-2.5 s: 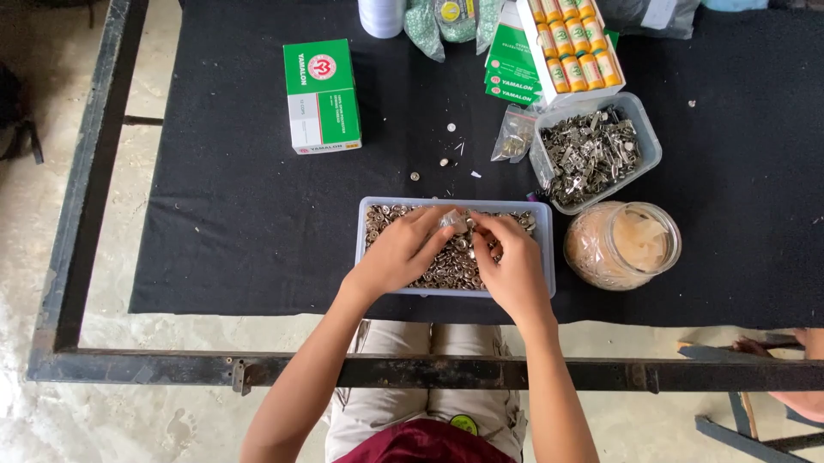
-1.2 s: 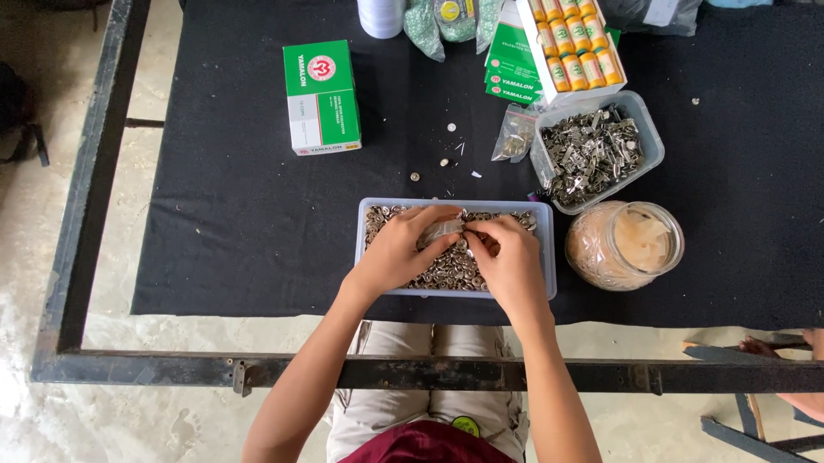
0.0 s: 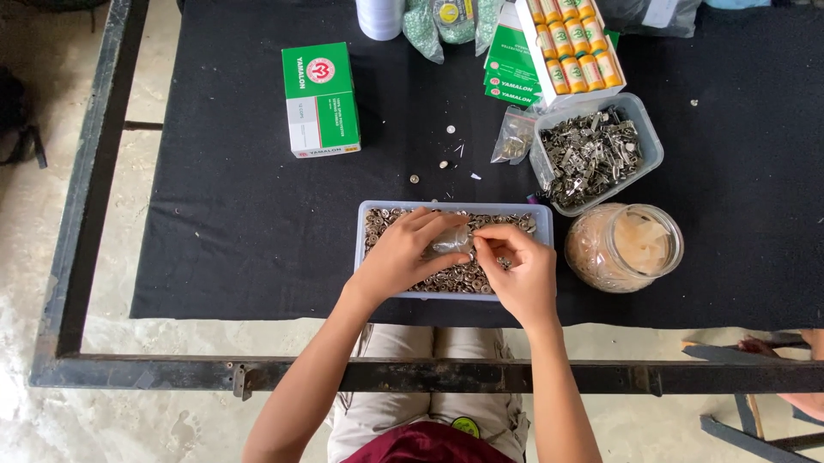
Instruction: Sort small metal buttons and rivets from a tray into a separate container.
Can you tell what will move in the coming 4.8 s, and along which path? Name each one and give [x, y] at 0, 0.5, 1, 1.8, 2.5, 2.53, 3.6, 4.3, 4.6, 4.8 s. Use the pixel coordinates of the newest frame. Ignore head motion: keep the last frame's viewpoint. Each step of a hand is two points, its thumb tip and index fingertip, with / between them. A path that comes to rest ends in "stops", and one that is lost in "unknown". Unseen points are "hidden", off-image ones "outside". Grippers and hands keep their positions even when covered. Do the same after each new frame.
small clear plastic bag: [451, 239] [448, 228] [430, 211] [439, 236] [439, 239] [439, 239] [443, 241] [431, 214] [438, 223] [441, 224]
left hand: [467, 260]/[468, 224] [462, 243]/[460, 214] [430, 212]/[434, 196] [444, 242]/[454, 222] [442, 248]/[458, 223] [443, 249]/[459, 222] [462, 261]/[463, 228] [433, 218]/[440, 208] [445, 223]/[457, 217] [446, 226]/[461, 221]
right hand: [477, 242]/[475, 236] [487, 241]/[477, 227] [461, 248]/[462, 235] [469, 244]/[467, 240] [465, 244]/[460, 235] [465, 244]/[461, 235] [469, 241]/[464, 240] [481, 232]/[477, 221] [470, 237]/[465, 224] [470, 242]/[468, 228]

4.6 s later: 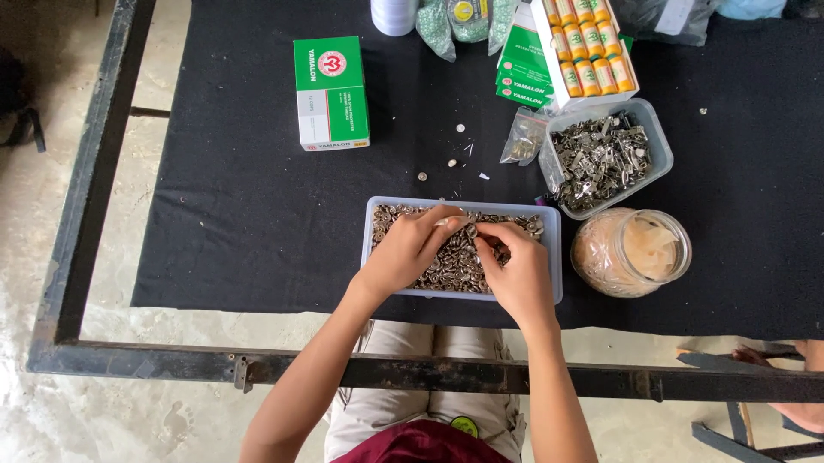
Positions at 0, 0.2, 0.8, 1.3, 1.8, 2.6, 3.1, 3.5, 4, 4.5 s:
small clear plastic bag: [448, 223] [452, 223] [442, 214] [446, 236] [441, 228] [444, 235] [438, 236] [441, 245] [440, 247] [442, 240]
left hand: [455, 223]/[467, 217] [457, 226]/[471, 221] [451, 216]/[461, 210] [456, 241]/[467, 221] [449, 235]/[460, 219] [454, 238]/[463, 228] [456, 247]/[457, 232] [446, 252]/[457, 241] [453, 255]/[460, 244] [452, 238]/[468, 228]
right hand: [478, 238]/[473, 225] [478, 243]/[476, 229] [497, 236]/[482, 225] [477, 240]/[472, 228] [489, 238]/[477, 225] [478, 244]/[468, 231] [485, 238]/[479, 230] [483, 244]/[474, 229] [475, 248]/[470, 241] [473, 250]/[487, 235]

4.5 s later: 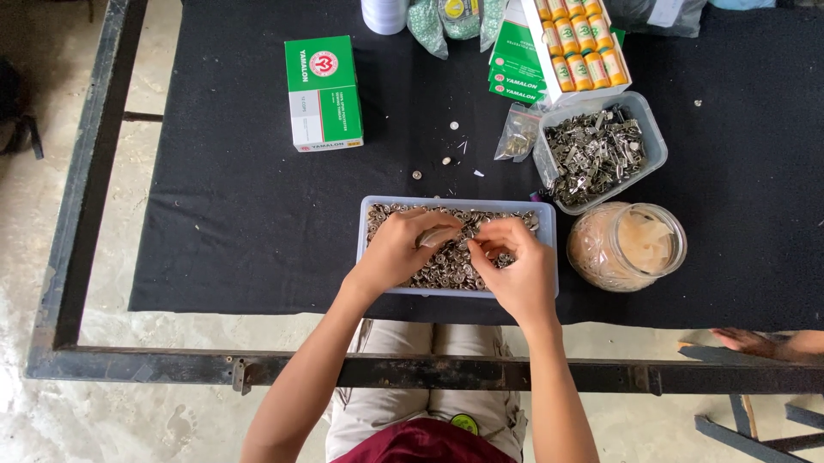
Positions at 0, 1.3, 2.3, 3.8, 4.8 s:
small clear plastic bag: [436, 237] [432, 238] [444, 246] [447, 236] [416, 211]
left hand: [447, 235]/[463, 225] [457, 241]/[455, 231] [456, 246]/[454, 175] [466, 259]/[464, 186] [406, 228]/[416, 208]
right hand: [468, 246]/[482, 231] [465, 254]/[459, 238] [471, 241]/[470, 233] [475, 243]/[461, 236] [476, 236]/[484, 219]

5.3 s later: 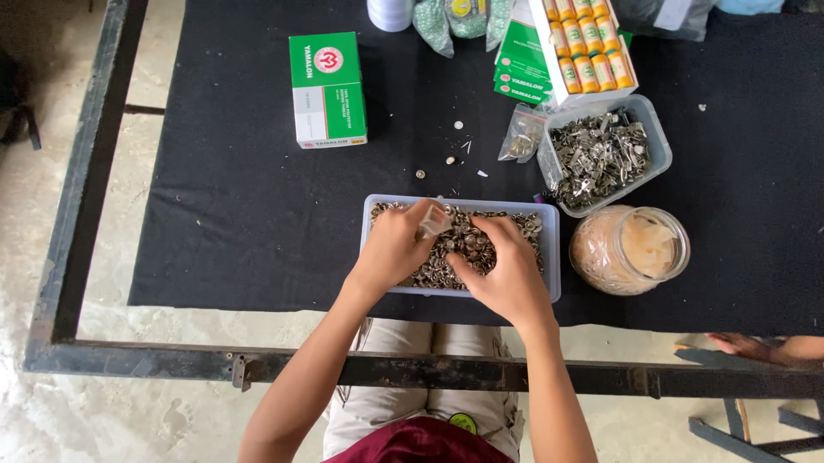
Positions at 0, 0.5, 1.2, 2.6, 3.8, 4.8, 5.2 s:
small clear plastic bag: [434, 221] [437, 230] [443, 240] [439, 245] [434, 258] [437, 246] [439, 249]
left hand: [427, 234]/[442, 217] [446, 235]/[463, 217] [450, 245]/[462, 227] [461, 246]/[469, 233] [452, 265]/[454, 253] [452, 236]/[462, 236] [461, 248]/[465, 239]
right hand: [449, 255]/[469, 220] [469, 241]/[473, 217] [472, 242]/[469, 227] [467, 247]/[473, 234] [488, 256]/[479, 239] [492, 248]/[472, 240] [467, 244]/[466, 241]

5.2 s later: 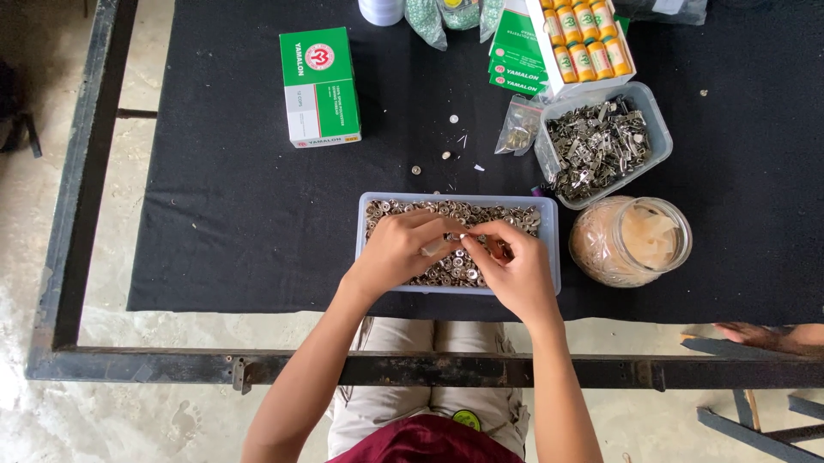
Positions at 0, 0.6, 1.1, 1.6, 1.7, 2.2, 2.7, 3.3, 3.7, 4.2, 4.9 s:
small clear plastic bag: [436, 246] [441, 247] [444, 250] [443, 232] [442, 229] [453, 233] [448, 240] [422, 201] [437, 211] [436, 211] [440, 232]
left hand: [459, 244]/[462, 235] [472, 272]/[456, 238] [462, 247]/[457, 235] [454, 248]/[443, 219] [453, 242]/[439, 216] [462, 247]/[462, 223] [468, 251]/[465, 226] [424, 206]/[429, 195] [438, 220]/[448, 210] [439, 211]/[455, 200] [447, 241]/[453, 218]
right hand: [465, 240]/[463, 237] [469, 242]/[465, 238] [462, 253]/[460, 242] [504, 243]/[489, 205] [502, 238]/[491, 204] [484, 235]/[489, 209] [468, 244]/[456, 237] [464, 239]/[463, 223] [457, 246]/[464, 219] [464, 244]/[467, 219] [476, 238]/[473, 222]

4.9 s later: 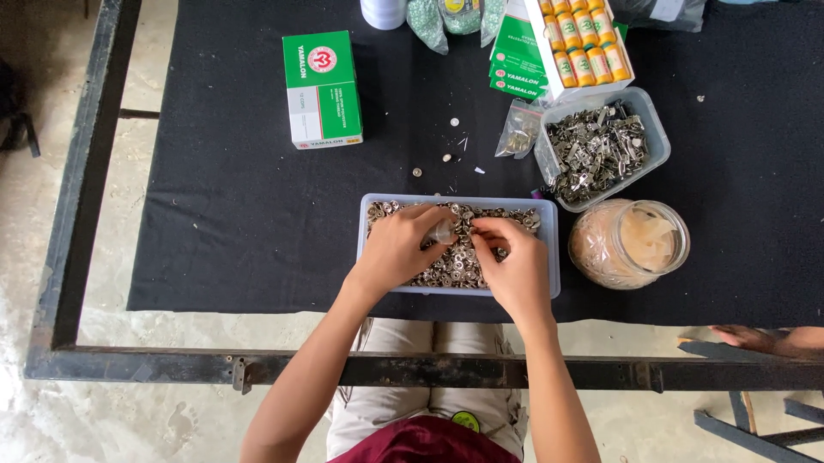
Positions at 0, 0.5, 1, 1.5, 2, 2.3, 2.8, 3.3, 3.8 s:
left hand: [447, 242]/[453, 219] [445, 238]/[452, 228] [448, 243]/[456, 230] [451, 237]/[455, 230] [462, 243]/[466, 223] [468, 255]/[469, 220] [461, 247]/[457, 197] [451, 233]/[447, 214] [461, 240]/[454, 215]

